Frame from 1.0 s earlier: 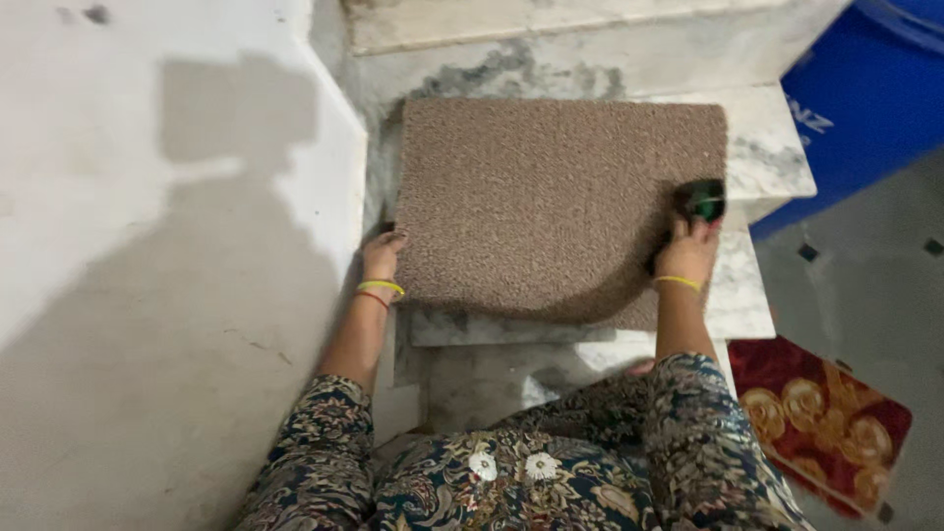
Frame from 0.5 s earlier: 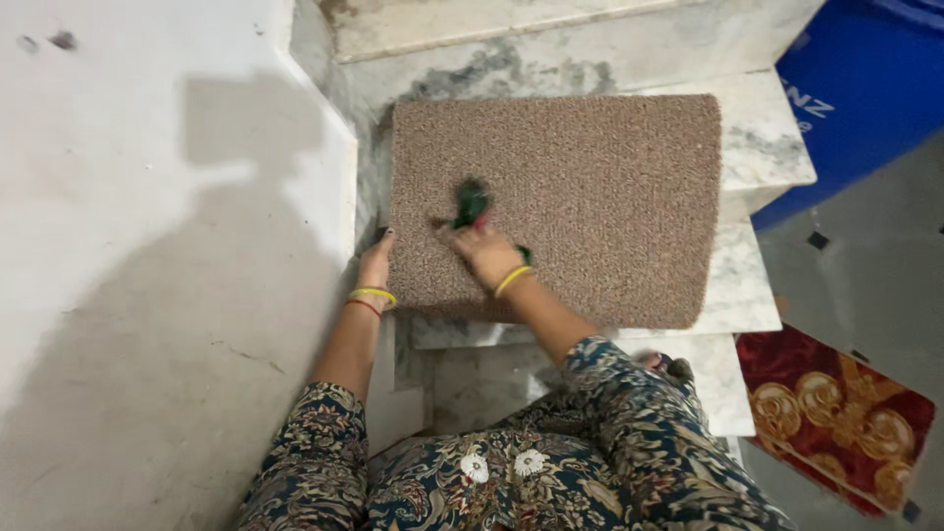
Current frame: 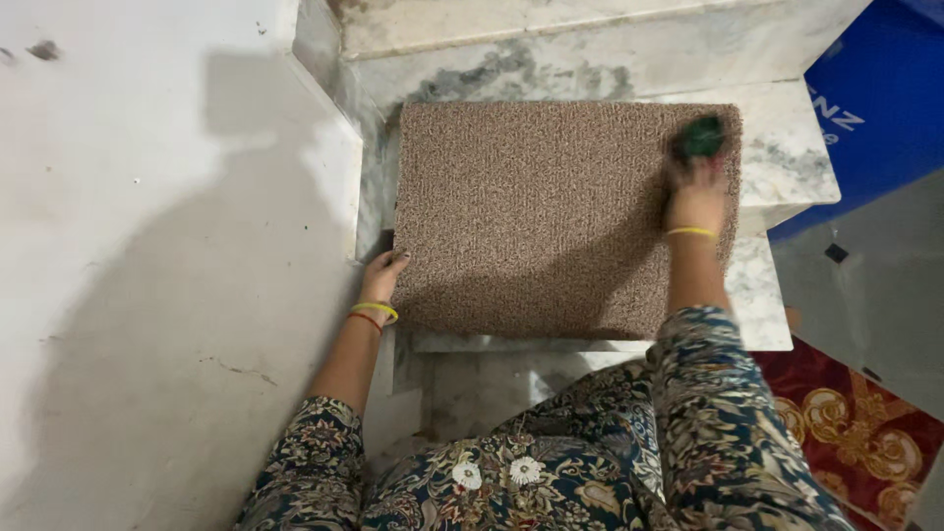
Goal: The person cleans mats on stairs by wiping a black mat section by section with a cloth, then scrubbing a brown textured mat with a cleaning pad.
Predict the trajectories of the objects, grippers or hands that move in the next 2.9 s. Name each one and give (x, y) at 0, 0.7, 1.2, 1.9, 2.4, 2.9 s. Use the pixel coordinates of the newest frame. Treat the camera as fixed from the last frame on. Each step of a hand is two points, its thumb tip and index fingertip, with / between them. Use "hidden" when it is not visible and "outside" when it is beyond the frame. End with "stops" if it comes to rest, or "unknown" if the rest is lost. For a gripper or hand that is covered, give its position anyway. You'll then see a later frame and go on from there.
dark green cleaning pad: (698, 143) (496, 190) (635, 170) (753, 176) (460, 194) (737, 171)
brown textured mat: (562, 218) (554, 234) (556, 233) (564, 226) (567, 240) (557, 246)
left hand: (406, 256)/(409, 255) (421, 262)/(389, 238) (432, 271)/(387, 232) (423, 252)/(391, 229) (416, 274)/(408, 259) (417, 262)/(395, 253)
right hand: (689, 193)/(676, 166) (529, 225)/(507, 213) (600, 194)/(598, 164) (709, 202)/(716, 162) (475, 228)/(447, 209) (723, 169)/(748, 155)

